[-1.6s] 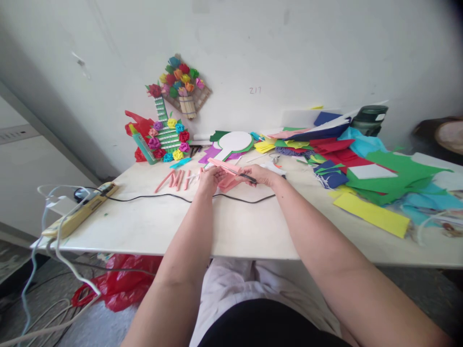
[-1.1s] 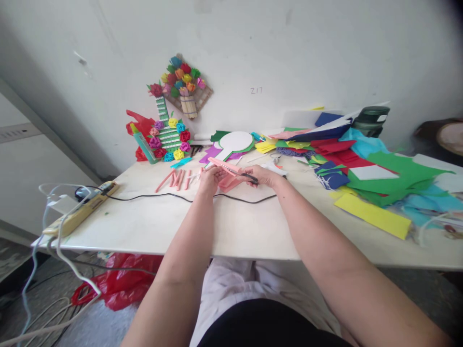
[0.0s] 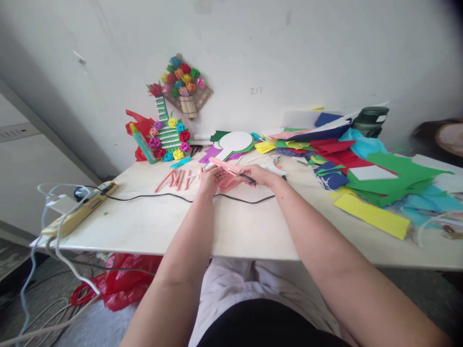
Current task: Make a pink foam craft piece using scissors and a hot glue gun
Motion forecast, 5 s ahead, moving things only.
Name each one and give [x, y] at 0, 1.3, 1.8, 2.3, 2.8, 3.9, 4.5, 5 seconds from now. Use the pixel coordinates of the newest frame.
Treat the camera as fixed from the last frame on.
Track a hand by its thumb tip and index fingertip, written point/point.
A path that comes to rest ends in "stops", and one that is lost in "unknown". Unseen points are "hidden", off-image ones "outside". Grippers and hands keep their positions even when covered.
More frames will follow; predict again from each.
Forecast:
right hand: [236, 181]/[239, 180] [234, 181]/[239, 179] [235, 179]/[237, 169] [236, 182]/[235, 161] [236, 180]/[231, 172] [236, 179]/[232, 180] stops

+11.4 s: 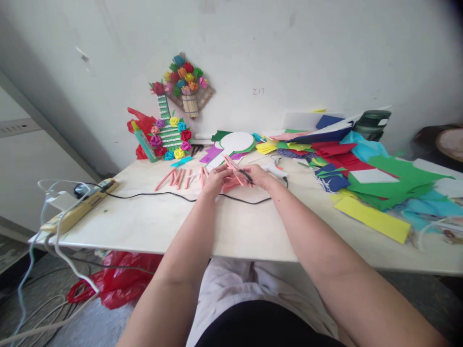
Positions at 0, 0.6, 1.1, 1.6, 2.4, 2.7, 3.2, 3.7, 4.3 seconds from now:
left hand: [233, 172]/[234, 168] [235, 174]/[237, 167] [235, 175]/[237, 166] [234, 174]/[236, 167] [236, 176]/[240, 166] [236, 176]/[240, 166] [236, 175]/[240, 167] [237, 176]/[241, 168] [222, 168]/[223, 161]

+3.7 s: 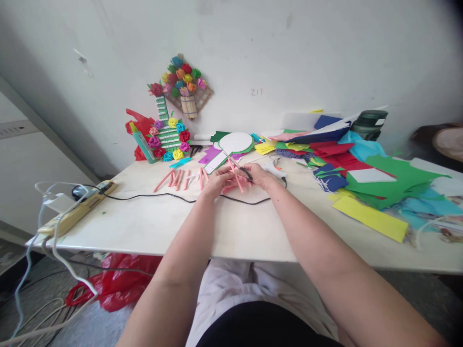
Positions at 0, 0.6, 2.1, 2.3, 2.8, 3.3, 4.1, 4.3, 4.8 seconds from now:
black-handled scissors: [242, 170] [235, 173] [241, 181] stops
pink foam strip: [237, 175] [226, 171] [236, 179] [237, 179] [237, 179] [234, 176] [228, 173] stops
white hot glue gun: [274, 171] [274, 171] [274, 171] [274, 171] [274, 171] [271, 169] [269, 168] [268, 166] [258, 161]
left hand: [235, 177]/[240, 168] [221, 169]/[222, 161] [238, 179]/[239, 178] [238, 180]/[240, 178] [238, 180]/[240, 178] [235, 176]/[235, 173] [229, 172]/[228, 170] stops
right hand: [234, 173]/[238, 175] [235, 177]/[236, 175] [241, 164]/[241, 170] [241, 166]/[241, 170] [242, 167]/[241, 170] [264, 163]/[263, 165] [271, 174]/[276, 167] [272, 172]/[275, 167] [253, 171]/[253, 169]

